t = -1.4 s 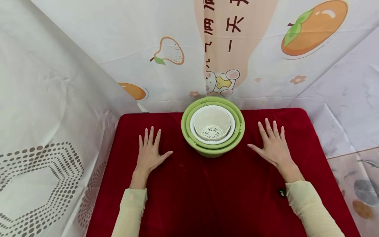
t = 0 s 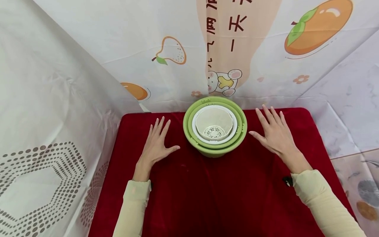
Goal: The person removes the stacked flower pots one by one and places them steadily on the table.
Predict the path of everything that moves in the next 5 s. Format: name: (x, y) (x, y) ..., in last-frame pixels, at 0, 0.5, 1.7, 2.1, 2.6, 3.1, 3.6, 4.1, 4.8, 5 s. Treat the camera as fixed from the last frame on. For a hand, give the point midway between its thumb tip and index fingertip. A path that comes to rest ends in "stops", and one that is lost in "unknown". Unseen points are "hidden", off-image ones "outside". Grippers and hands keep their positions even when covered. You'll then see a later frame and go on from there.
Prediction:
left hand: (173, 134) (176, 128) (186, 119) (189, 120) unknown
right hand: (254, 121) (250, 117) (234, 113) (231, 114) (229, 115) (230, 113) (228, 114) (231, 113) (228, 112) (228, 110)

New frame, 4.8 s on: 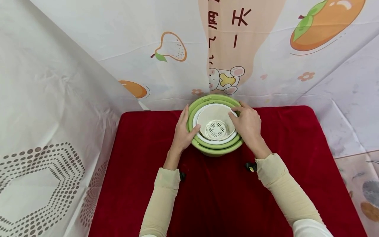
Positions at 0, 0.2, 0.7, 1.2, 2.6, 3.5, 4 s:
small cream faceted flower pot: (216, 122) (216, 122) (216, 122) (216, 121) (218, 114) (223, 104) (231, 101)
right hand: (231, 110) (230, 109) (230, 108) (229, 106) (229, 95) (238, 86) (248, 83)

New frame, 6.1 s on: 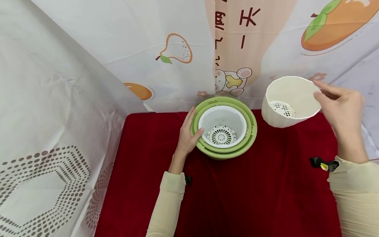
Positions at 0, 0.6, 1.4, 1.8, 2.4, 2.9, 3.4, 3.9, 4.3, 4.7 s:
small cream faceted flower pot: (291, 101) (293, 110) (288, 115) (289, 115) (292, 117) (293, 117) stops
right hand: (321, 85) (321, 98) (315, 107) (315, 109) (317, 112) (318, 111) (318, 111) (318, 110) (322, 108) (309, 108)

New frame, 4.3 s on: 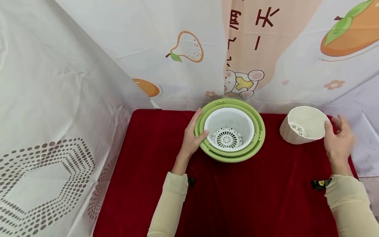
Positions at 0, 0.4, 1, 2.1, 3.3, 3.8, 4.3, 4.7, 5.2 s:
right hand: (337, 117) (322, 116) (306, 115) (278, 115) (251, 117) stops

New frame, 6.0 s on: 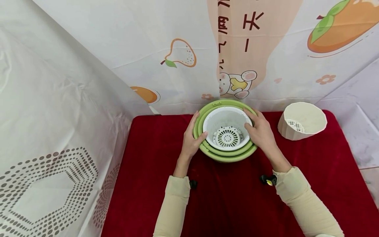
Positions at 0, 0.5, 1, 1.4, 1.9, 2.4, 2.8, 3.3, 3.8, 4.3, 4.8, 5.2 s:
white round flower pot: (227, 128) (227, 129) (227, 130) (227, 129) (229, 128) (230, 127) (231, 127) (232, 124) (232, 121) (232, 119) (235, 116) (240, 112)
right hand: (246, 115) (246, 117) (245, 117) (246, 116) (248, 115) (247, 113) (247, 112) (249, 109) (248, 105) (247, 101) (251, 95) (259, 90)

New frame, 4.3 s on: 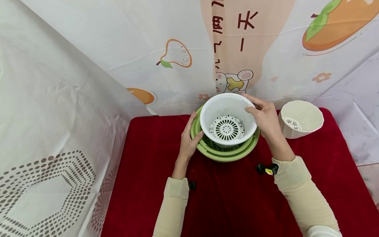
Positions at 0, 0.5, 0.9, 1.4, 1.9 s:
white round flower pot: (229, 119) (231, 116) (237, 112) (244, 110) (261, 109)
right hand: (243, 100) (247, 94) (255, 89) (264, 84) (283, 84)

